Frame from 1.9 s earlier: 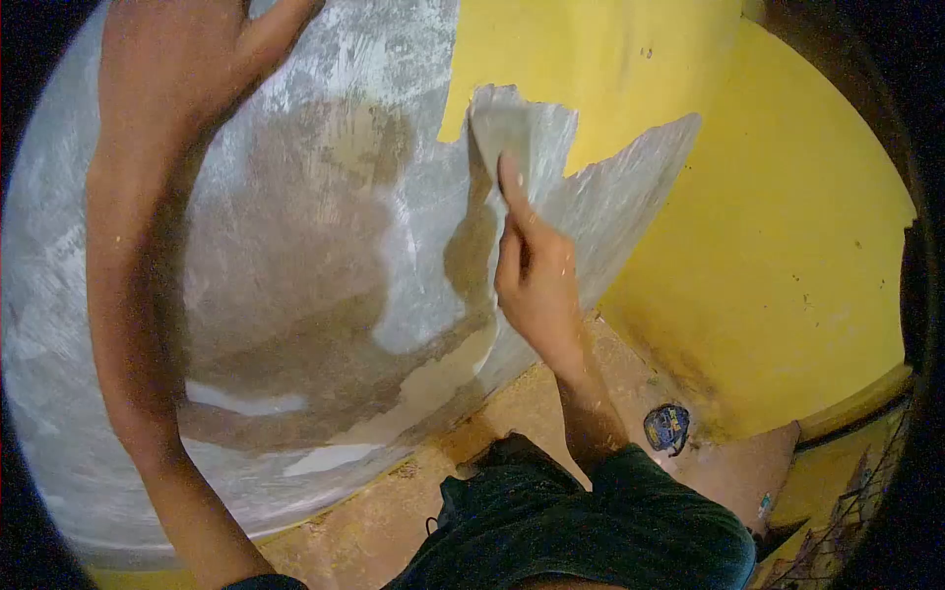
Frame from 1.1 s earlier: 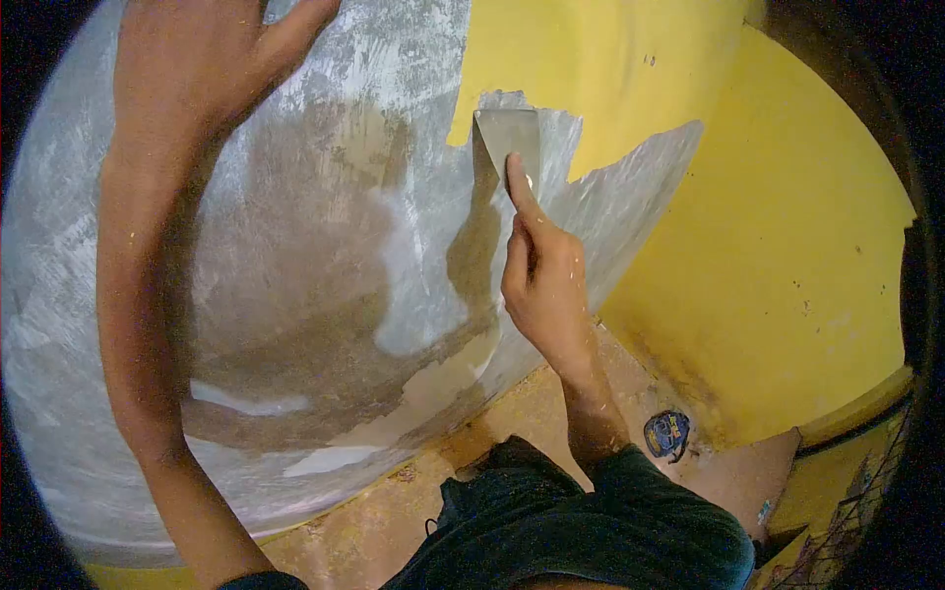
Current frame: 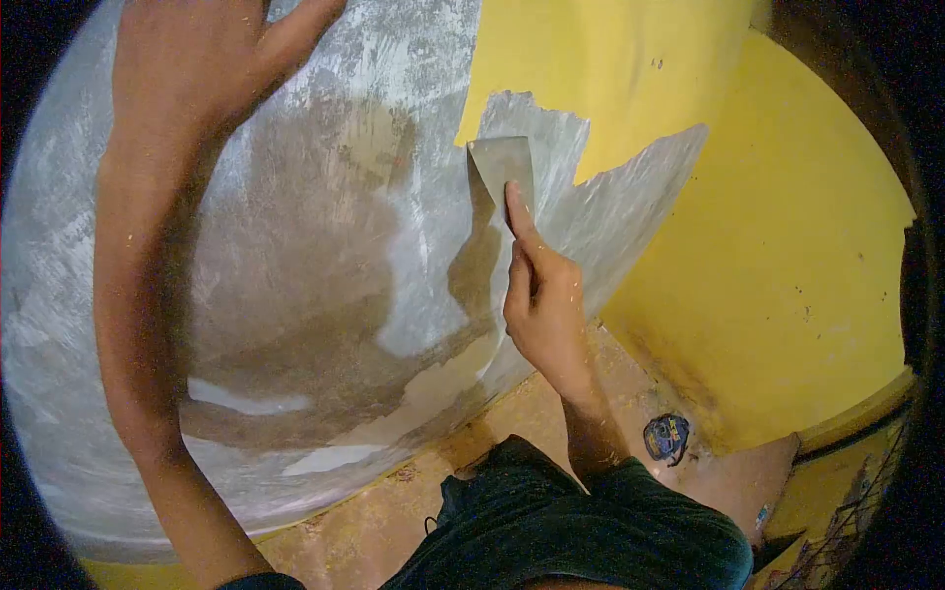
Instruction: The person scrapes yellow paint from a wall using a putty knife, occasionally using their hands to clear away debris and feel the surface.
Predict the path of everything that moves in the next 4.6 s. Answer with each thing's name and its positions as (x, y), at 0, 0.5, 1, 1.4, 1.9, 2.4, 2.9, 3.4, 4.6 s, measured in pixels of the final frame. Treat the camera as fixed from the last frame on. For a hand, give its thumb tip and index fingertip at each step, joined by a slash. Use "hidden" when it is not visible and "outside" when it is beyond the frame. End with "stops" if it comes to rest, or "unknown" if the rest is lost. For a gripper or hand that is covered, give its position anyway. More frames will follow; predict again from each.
metal putty knife: (511, 183) (514, 170) (521, 161) (522, 154) (508, 186) (504, 155) (504, 176) (511, 166) (509, 177)
right hand: (522, 258)/(513, 180) (523, 239)/(515, 165) (530, 235)/(527, 163) (526, 232)/(522, 154) (513, 261)/(506, 187) (507, 234)/(503, 152) (515, 248)/(508, 172) (519, 237)/(514, 159) (515, 249)/(508, 170)

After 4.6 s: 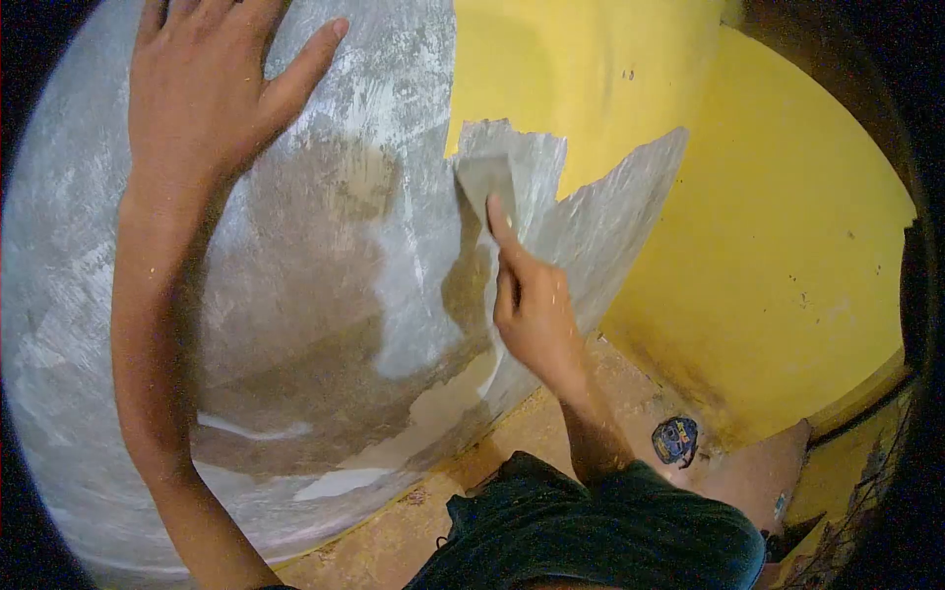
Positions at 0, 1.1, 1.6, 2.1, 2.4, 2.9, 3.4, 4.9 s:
metal putty knife: (493, 198) (492, 195) (494, 185) (492, 183) (487, 189) (494, 186) (574, 236) (529, 155)
right hand: (503, 264)/(491, 192) (501, 258)/(494, 185) (506, 252)/(492, 180) (502, 249)/(492, 175) (498, 255)/(488, 177) (506, 252)/(497, 181) (571, 301)/(576, 239) (535, 218)/(529, 150)

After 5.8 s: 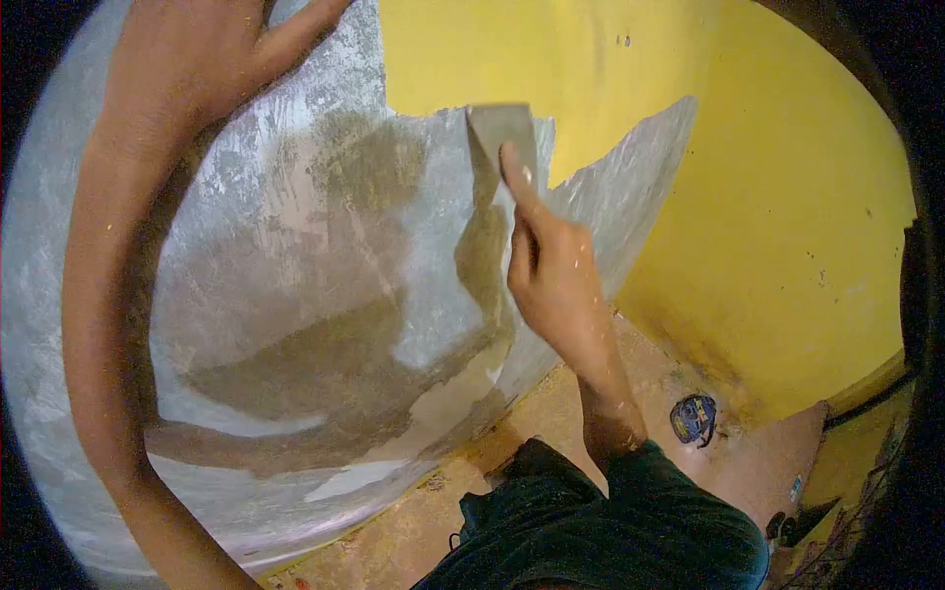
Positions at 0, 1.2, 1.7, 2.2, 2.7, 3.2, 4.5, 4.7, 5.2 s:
metal putty knife: (509, 149) (466, 179) (463, 186) (452, 171) (586, 200) (529, 148) (528, 154) stops
right hand: (520, 234)/(504, 154) (485, 252)/(464, 164) (484, 264)/(460, 173) (470, 255)/(449, 160) (569, 269)/(582, 206) (529, 220)/(526, 151) (541, 225)/(530, 148) (532, 238)/(521, 161) (533, 235)/(516, 159)

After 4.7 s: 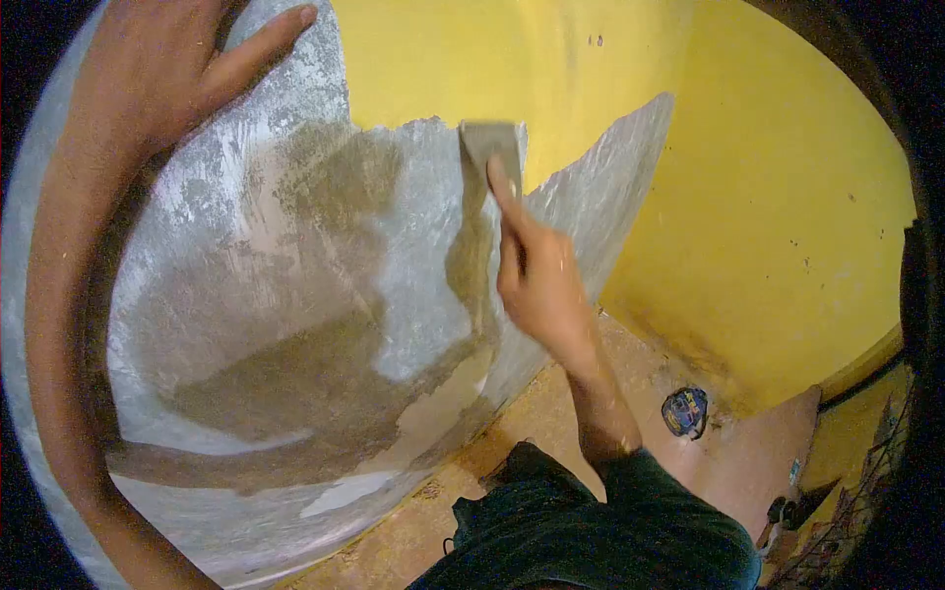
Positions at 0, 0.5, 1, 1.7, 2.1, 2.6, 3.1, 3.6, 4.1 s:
metal putty knife: (498, 164) (494, 166) (485, 170) (486, 186) (492, 155) (488, 147) (485, 147) (515, 192) (655, 280)
right hand: (506, 246)/(492, 169) (507, 243)/(487, 168) (502, 242)/(480, 163) (504, 249)/(483, 172) (507, 229)/(490, 152) (505, 228)/(491, 146) (497, 233)/(478, 150) (517, 264)/(511, 190) (640, 329)/(650, 282)

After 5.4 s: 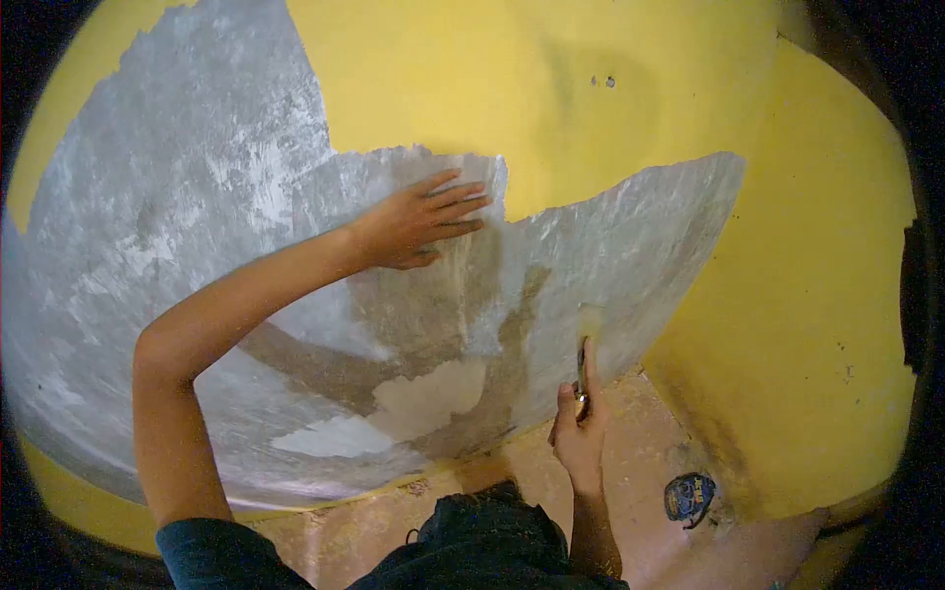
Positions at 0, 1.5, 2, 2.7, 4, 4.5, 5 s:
metal putty knife: (586, 347) (454, 216) (453, 215) (451, 187) (431, 193) (440, 200) (549, 300)
left hand: (437, 263)/(482, 224) (355, 42)/outside (334, 55)/outside (336, 65)/outside (329, 73)/(329, 2) (328, 82)/(332, 7) (370, 67)/(391, 2)
right hand: (565, 381)/(584, 342) (451, 267)/(452, 205) (449, 270)/(449, 205) (453, 250)/(444, 182) (434, 249)/(427, 179) (446, 252)/(442, 188) (525, 351)/(546, 300)

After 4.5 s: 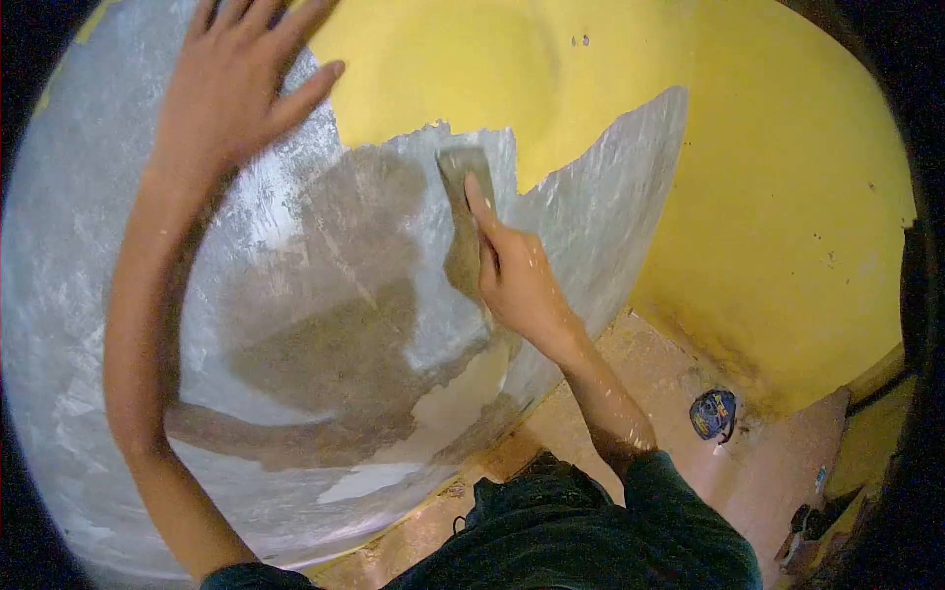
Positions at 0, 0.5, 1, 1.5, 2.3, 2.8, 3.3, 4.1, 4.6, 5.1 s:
metal putty knife: (472, 183) (596, 260) (479, 180) (482, 167) (572, 223) (509, 227) (492, 185) (488, 183) (486, 182) (489, 155)
left hand: (329, 63)/outside (369, 44)/outside (223, 33)/(232, 3) (225, 32)/(240, 2) (417, 178)/(464, 117) (348, 41)/outside (345, 63)/outside (342, 71)/outside unknown
right hand: (490, 238)/(474, 169) (586, 317)/(593, 261) (487, 234)/(478, 173) (496, 224)/(478, 161) (568, 277)/(569, 225) (523, 271)/(516, 222) (505, 233)/(488, 178) (503, 233)/(484, 173) (501, 229)/(481, 168) (503, 203)/(488, 147)

